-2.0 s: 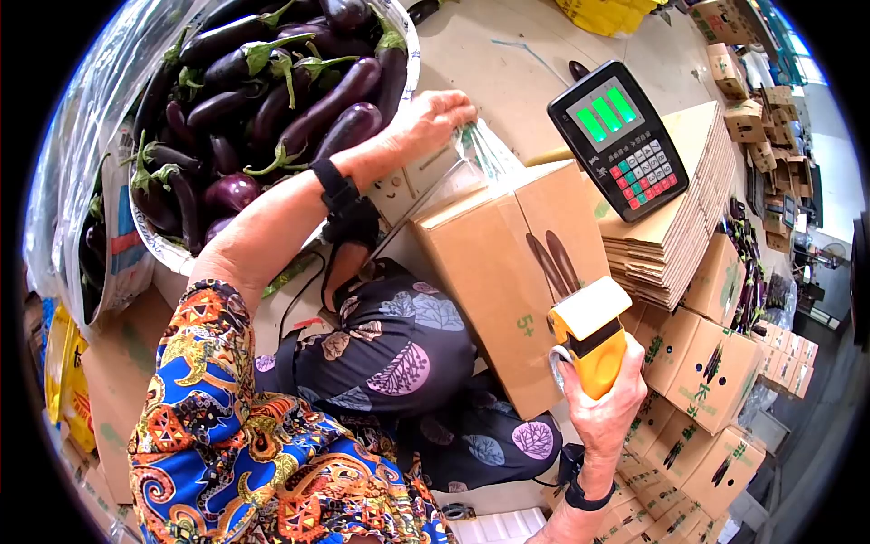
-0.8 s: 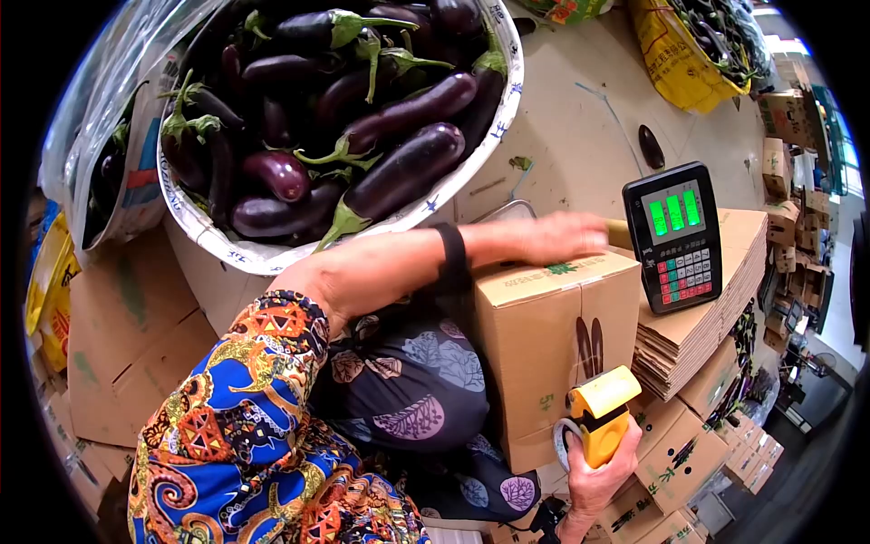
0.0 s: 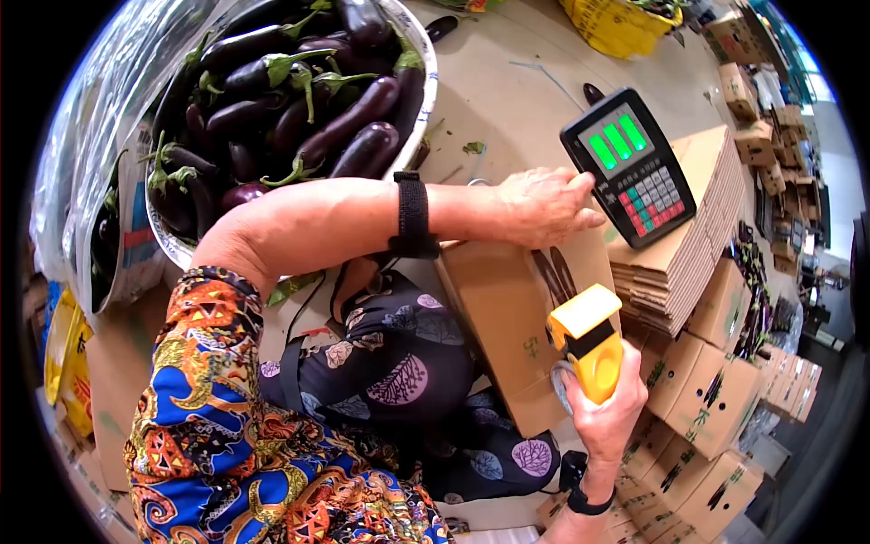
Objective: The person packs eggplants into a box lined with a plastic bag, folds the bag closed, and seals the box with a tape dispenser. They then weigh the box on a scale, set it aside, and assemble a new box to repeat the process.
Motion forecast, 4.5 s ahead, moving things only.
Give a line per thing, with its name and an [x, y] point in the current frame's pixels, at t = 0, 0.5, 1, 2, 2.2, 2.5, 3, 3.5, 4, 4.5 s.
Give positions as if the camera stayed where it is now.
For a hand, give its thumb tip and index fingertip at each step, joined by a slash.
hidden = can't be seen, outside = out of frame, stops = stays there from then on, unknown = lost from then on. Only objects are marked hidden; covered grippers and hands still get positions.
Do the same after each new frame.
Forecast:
yellow tape dispenser: [589, 343] [602, 388] [584, 436] [538, 404] [537, 414] [546, 393] [534, 399] [529, 418] stops
cardboard box with green print: [530, 313] [524, 312] [530, 315] [533, 321] [535, 321] [536, 325] [541, 329] [533, 322] [504, 279] [532, 339]
left hand: [599, 219]/[581, 195] [564, 224]/[588, 218] [561, 216]/[584, 210] [587, 261]/[602, 241] [589, 260]/[603, 238] [592, 263]/[607, 241] [595, 260]/[607, 244] [594, 241]/[600, 222] [579, 176]/[578, 167] [502, 186]/[483, 180]
right hand: [568, 373]/[613, 342] [582, 409]/[626, 383] [565, 448]/[605, 433] [516, 407]/[542, 406] [522, 422]/[546, 418] [541, 400]/[548, 393] [534, 392]/[531, 396] [571, 389]/[566, 385] [534, 341]/[527, 327] [629, 385]/[633, 362]

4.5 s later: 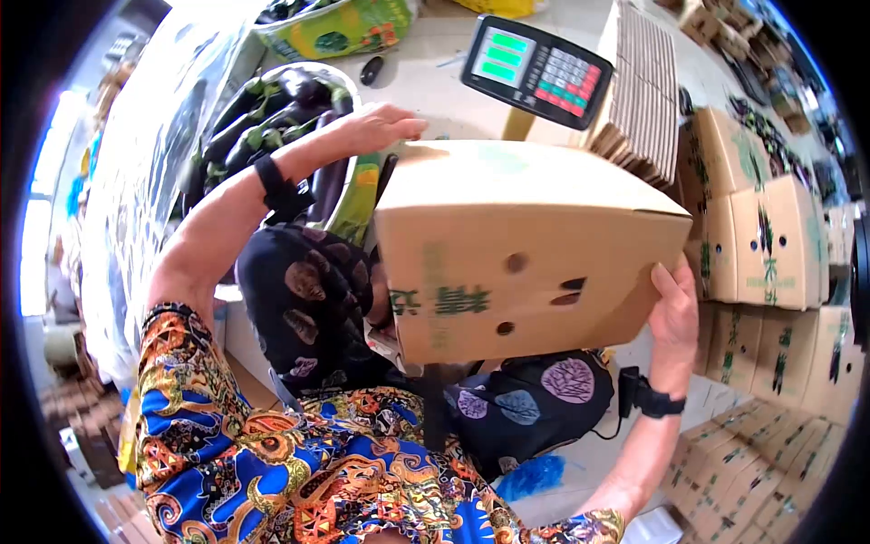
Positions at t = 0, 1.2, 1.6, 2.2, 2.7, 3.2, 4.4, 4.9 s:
cardboard box with green print: [527, 258] [512, 257] [498, 262] [486, 276] [486, 278] [479, 287] stops
blue plastic bag: [530, 476] [530, 476] [530, 476] [530, 476] [530, 476] [539, 472] outside [561, 367]
left hand: [420, 129]/[413, 137] [432, 199]/[443, 199] [466, 226]/[450, 186] [433, 234]/[443, 194] [431, 251]/[436, 220] [460, 283]/[471, 259] [554, 485]/[582, 467] [484, 191]/[508, 179]
right hand: [655, 259]/[648, 232] [591, 263]/[577, 275] [577, 272]/[563, 276] [658, 424]/[648, 404] [522, 453]/[524, 454] [532, 447]/[538, 454] [596, 512]/[608, 479] [492, 419]/[497, 402]

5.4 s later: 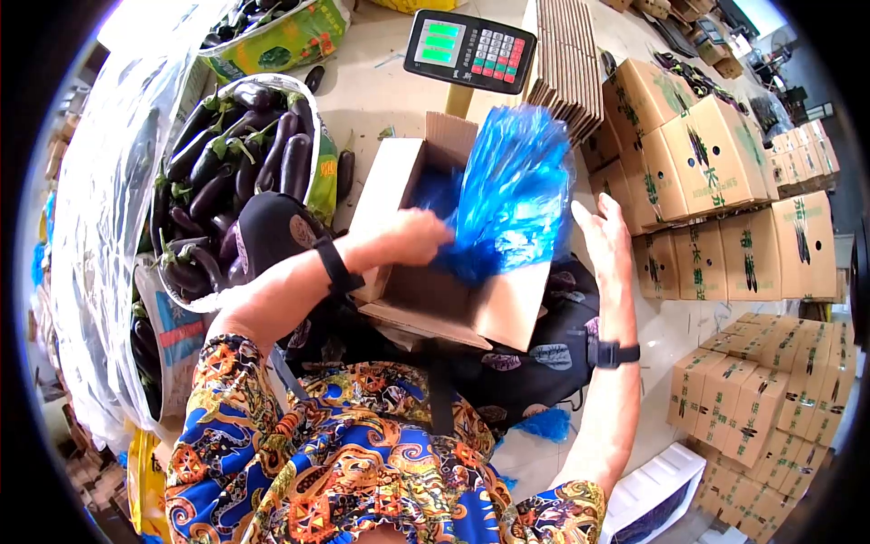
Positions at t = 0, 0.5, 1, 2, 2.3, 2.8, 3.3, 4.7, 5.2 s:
blue plastic bag: [506, 197] [517, 174] [438, 208] [441, 210] [433, 206] [476, 199] [486, 187] [471, 178] [471, 181]
left hand: [430, 247]/[437, 241] [494, 199]/[493, 193] [491, 190]/[493, 172] [462, 195]/[468, 194] [473, 220]/[479, 218] [421, 134]/[427, 131] [401, 81]/[402, 84] [431, 230]/[464, 183] [436, 199]/[442, 185]
right hand: [576, 206]/[601, 194] [562, 192]/[571, 196] [474, 285]/[478, 259] [481, 216]/[482, 204] [491, 200]/[486, 198] [599, 223]/[592, 213] [628, 198]/[623, 202] [548, 228]/[547, 222] [534, 258]/[542, 242]

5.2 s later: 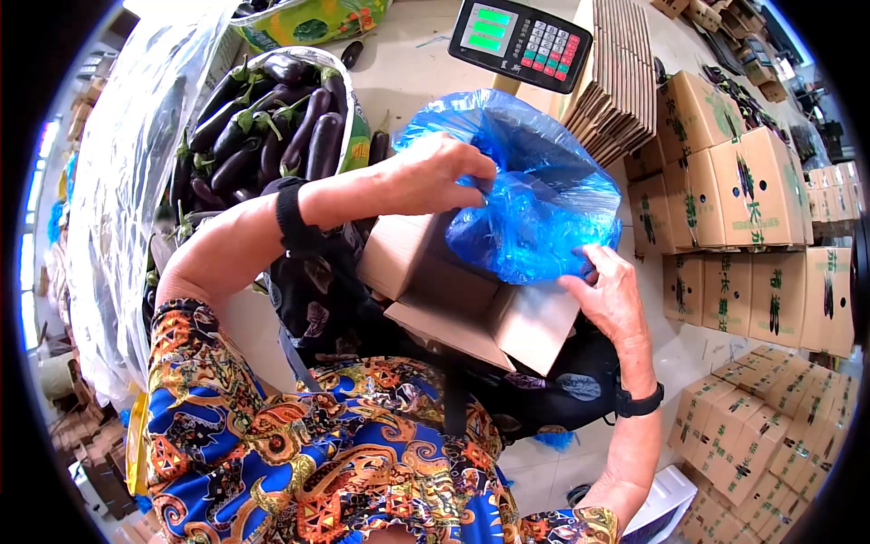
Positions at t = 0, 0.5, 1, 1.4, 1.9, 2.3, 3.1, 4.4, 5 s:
cardboard box with green print: [483, 258] [483, 258] [483, 258] [483, 258] [483, 258] [483, 258] [496, 252] [484, 217] [484, 217]
blue plastic bag: [517, 188] [510, 191] [500, 224] [474, 236] [484, 227] [466, 234] [493, 245] [505, 240] [505, 240]
large thick eggplant: [325, 146] [325, 146] [325, 146] [325, 146] [325, 146] [325, 146] [325, 146] [285, 142] [544, 139]
left hand: [477, 202]/[485, 187] [488, 207]/[513, 133] [422, 274]/[429, 262] [361, 325]/[367, 317] [374, 357]/[395, 341] [354, 239]/[382, 207] [420, 212]/[415, 200] [258, 160]/[300, 150] [402, 95]/[414, 60]
right hand: [569, 273]/[579, 258] [589, 268]/[592, 263] [575, 365]/[576, 355] [525, 382]/[520, 379] [518, 362]/[517, 346] [552, 336]/[561, 308] [542, 237]/[567, 211] [476, 215]/[483, 216] [543, 114]/[512, 126]

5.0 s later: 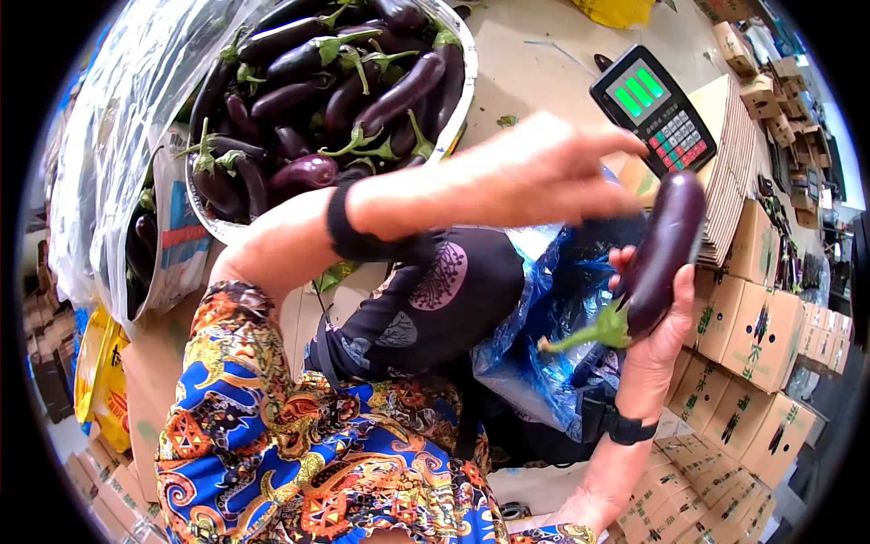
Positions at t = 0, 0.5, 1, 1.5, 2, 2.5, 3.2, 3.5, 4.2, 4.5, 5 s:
long curved eggplant: [401, 94] [406, 87] [421, 94] [638, 194] [589, 282] [504, 127] [424, 115] [401, 113] stops
dark eggplant with long green stem: [299, 61] [299, 61] [299, 61] [299, 61] [299, 61] [299, 61] [397, 86] [605, 252] [563, 268] [565, 271] [562, 277]
left hand: [627, 202]/[638, 155] [384, 130]/[385, 90] [390, 100]/[420, 101] [609, 288]/[643, 190] [341, 132]/[347, 123] [313, 99]/[313, 77] [406, 86]/[436, 38] [565, 244]/[639, 220] [429, 170]/[439, 157] [417, 174]/[429, 162] [414, 170]/[425, 161]
right hand: [692, 266]/[647, 235] [538, 253]/[555, 245] [530, 262]/[536, 255] [670, 214]/[633, 174] [594, 276]/[588, 270] [507, 130]/[505, 104] [578, 172]/[542, 172] [623, 253]/[604, 232] [544, 270]/[565, 265] [551, 271]/[563, 270] [562, 267]/[557, 261]

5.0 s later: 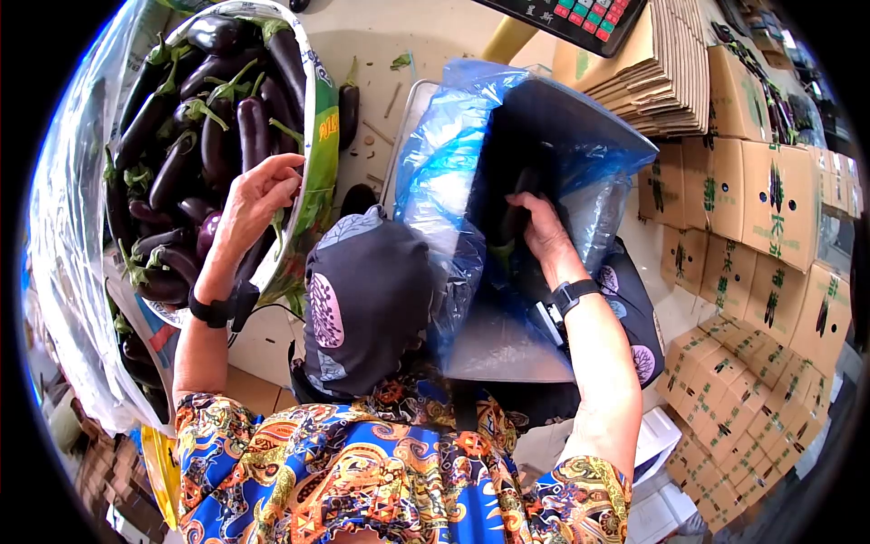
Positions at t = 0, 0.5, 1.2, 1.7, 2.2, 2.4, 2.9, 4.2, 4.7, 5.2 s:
long curved eggplant: [253, 135] [253, 135] [253, 135] [253, 135] [253, 135] [253, 135] [252, 148] [526, 210] [504, 223] hidden
glossy reddish-purple eggplant: [209, 233] [209, 233] [209, 233] [209, 233] [209, 233] [209, 233] [209, 233] [209, 233] [209, 233] [160, 242]
left hand: [293, 181]/[303, 163] [296, 176]/[304, 161] [293, 177]/[301, 163] [295, 176]/[303, 162] [283, 182]/[290, 167] [237, 194]/[239, 178] [272, 183]/[242, 148] [510, 226]/[514, 207] [193, 207]/[208, 154] [168, 242]/[142, 216]
right hand: [510, 195]/[505, 190] [496, 198]/[514, 187] [500, 184]/[517, 184] [492, 189]/[513, 173] [500, 189]/[519, 183] [508, 202]/[512, 193] [504, 195]/[520, 192] [587, 172]/[588, 151] [524, 187]/[522, 166] [475, 199]/[471, 177]

